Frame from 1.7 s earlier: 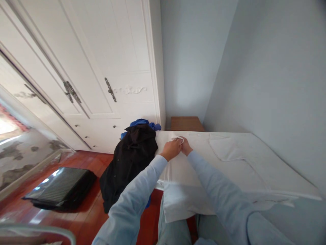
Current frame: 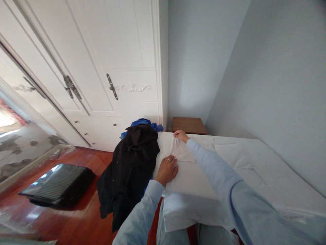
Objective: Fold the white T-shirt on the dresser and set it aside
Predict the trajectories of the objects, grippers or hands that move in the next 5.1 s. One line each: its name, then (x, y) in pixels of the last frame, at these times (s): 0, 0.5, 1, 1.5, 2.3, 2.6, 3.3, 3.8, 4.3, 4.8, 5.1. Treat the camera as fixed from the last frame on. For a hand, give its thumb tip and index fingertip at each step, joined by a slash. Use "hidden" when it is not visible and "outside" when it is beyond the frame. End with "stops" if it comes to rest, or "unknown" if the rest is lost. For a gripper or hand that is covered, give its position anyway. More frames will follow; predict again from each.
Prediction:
white T-shirt: (198, 176) (200, 176) (203, 182) (203, 182) (202, 181) (201, 180) (203, 181) (202, 181) (202, 181) stops
right hand: (171, 135)/(173, 136) (176, 138)/(177, 136) (198, 163)/(188, 159) (195, 158)/(192, 158) (190, 151)/(190, 145) (195, 149)/(193, 144) (199, 150)/(197, 143) (201, 143)/(201, 141) (198, 144)/(196, 141) (209, 161)/(206, 153) (233, 170)/(231, 162)

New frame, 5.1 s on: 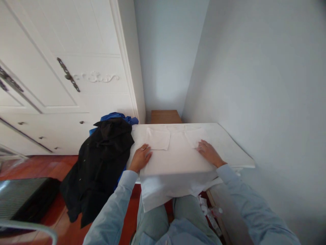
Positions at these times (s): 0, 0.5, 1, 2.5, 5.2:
white T-shirt: (176, 163) (179, 162) (178, 163) (179, 161) (191, 189)
left hand: (151, 153)/(151, 148) (151, 153)/(150, 148) (151, 153)/(150, 148) (145, 206)/(143, 207) (133, 228)/(137, 214)
right hand: (197, 150)/(197, 144) (208, 154)/(208, 148) (213, 157)/(212, 150) (216, 200)/(213, 195) (267, 215)/(256, 200)

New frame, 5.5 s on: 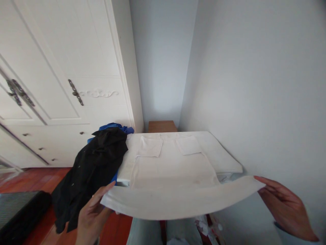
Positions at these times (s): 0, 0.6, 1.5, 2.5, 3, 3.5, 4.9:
white T-shirt: (174, 174) (172, 149) (171, 154) (169, 152) (168, 153) (172, 152) (172, 153)
left hand: (114, 200)/(112, 186) (142, 128)/(139, 132) (140, 133)/(138, 134) (151, 150)/(151, 147) (155, 141)/(152, 137) (156, 141)/(151, 137) unknown
right hand: (253, 187)/(251, 179) (199, 124)/(200, 126) (193, 131)/(194, 131) (189, 145)/(188, 140) (179, 141)/(179, 137) unknown

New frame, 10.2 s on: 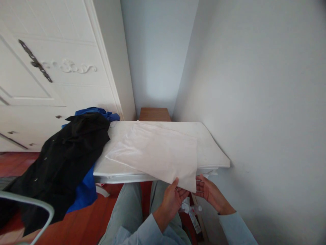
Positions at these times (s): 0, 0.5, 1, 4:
white T-shirt: (157, 151) (157, 153) (154, 163) (193, 149)
left hand: (179, 177)/(183, 178) (174, 178)/(180, 180) (156, 189)/(166, 197) (179, 169)/(182, 177)
right hand: (198, 175)/(192, 178) (198, 151)/(192, 157) (187, 141)/(184, 151) (199, 124)/(201, 124)

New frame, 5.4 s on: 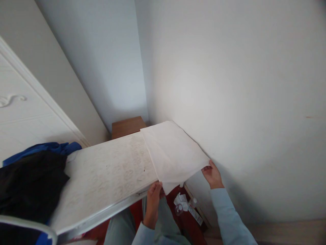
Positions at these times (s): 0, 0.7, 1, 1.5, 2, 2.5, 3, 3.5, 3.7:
left hand: (163, 182)/(164, 186) (162, 178)/(160, 174) (167, 162)/(161, 152) (167, 165)/(163, 152) stops
right hand: (207, 159)/(209, 162) (207, 161)/(208, 161) (169, 139)/(168, 138) (163, 126)/(165, 124) (165, 126)/(167, 123) (143, 136)/(142, 132) (145, 124)/(148, 125) (149, 134)/(149, 135) (149, 133)/(149, 135)

